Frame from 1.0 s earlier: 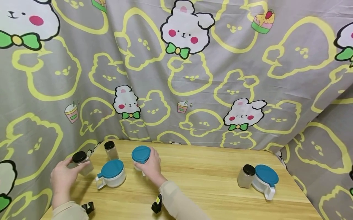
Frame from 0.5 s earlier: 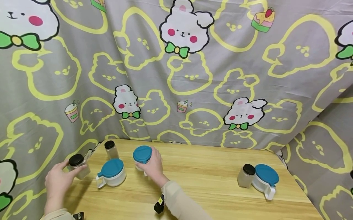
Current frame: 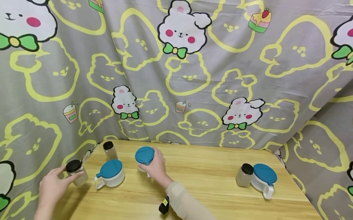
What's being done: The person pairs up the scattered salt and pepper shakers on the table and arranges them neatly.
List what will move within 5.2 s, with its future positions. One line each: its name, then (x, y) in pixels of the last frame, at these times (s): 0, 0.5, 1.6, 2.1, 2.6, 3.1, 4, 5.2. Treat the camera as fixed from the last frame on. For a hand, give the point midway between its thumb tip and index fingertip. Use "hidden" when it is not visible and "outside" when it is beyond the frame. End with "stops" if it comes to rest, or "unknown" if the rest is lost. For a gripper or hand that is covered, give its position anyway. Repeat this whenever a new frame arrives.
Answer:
clear shaker with black cap: (77, 172) (78, 180) (89, 190) (95, 192) (105, 192) (115, 188) (133, 179) (146, 167)
white seasoning pot with blue lid: (146, 159) (150, 160) (164, 163) (171, 163) (177, 163) (184, 163) (195, 164) (204, 166)
left hand: (70, 170) (72, 177) (83, 187) (93, 189) (103, 189) (115, 187) (133, 176) (145, 164)
right hand: (144, 156) (149, 157) (163, 160) (171, 160) (177, 161) (184, 160) (196, 161) (205, 164)

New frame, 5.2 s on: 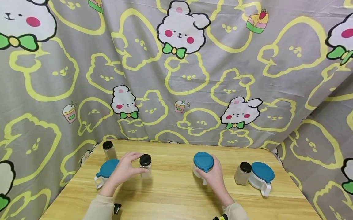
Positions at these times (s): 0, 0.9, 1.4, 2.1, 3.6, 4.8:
clear shaker with black cap: (146, 166) (155, 160) (159, 158) (168, 157) (186, 157) (196, 165)
white seasoning pot with blue lid: (203, 165) (209, 166) (212, 167) (216, 167) (213, 169) (213, 171)
left hand: (145, 163) (155, 157) (159, 155) (168, 154) (188, 154) (199, 163)
right hand: (204, 163) (210, 164) (214, 165) (217, 165) (215, 167) (214, 169)

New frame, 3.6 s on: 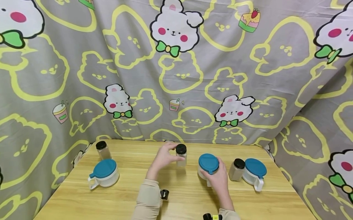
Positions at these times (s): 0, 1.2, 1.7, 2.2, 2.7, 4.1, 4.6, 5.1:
clear shaker with black cap: (181, 155) (191, 163) (192, 164) (192, 166) stops
left hand: (183, 152) (194, 161) (194, 162) (194, 164) (194, 164) (193, 166) (193, 162) (190, 155)

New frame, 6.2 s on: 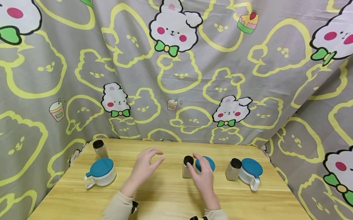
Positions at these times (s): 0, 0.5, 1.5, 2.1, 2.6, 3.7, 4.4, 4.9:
left hand: (164, 157) (149, 162) (117, 162) (98, 158) (92, 154) (90, 150) (92, 149) (94, 150)
right hand: (190, 161) (181, 164) (162, 172) (144, 177) (131, 179) (104, 179) (99, 182) (103, 179)

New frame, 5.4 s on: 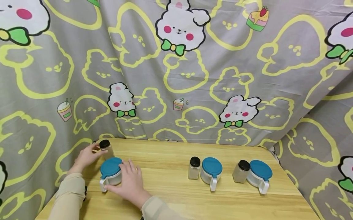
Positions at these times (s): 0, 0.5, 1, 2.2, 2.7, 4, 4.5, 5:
white seasoning pot with blue lid: (112, 171) (112, 171) (112, 170) (113, 169) (113, 169) (120, 168) (125, 165) (132, 164)
right hand: (110, 176) (110, 170) (108, 168) (112, 167) (112, 168) (119, 166) (124, 164) (130, 162)

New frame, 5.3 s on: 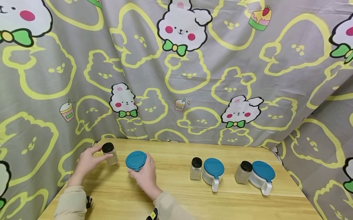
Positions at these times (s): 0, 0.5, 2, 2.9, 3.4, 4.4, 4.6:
clear shaker with black cap: (110, 154) (116, 154) (137, 157) (142, 161) (146, 163) (148, 165) (148, 166)
white seasoning pot with blue lid: (137, 164) (143, 162) (158, 165) (161, 167) (164, 167) stops
left hand: (104, 151) (111, 151) (135, 155) (141, 159) (145, 161) (148, 163) (148, 164)
right hand: (136, 162) (141, 161) (158, 163) (161, 165) (164, 166) stops

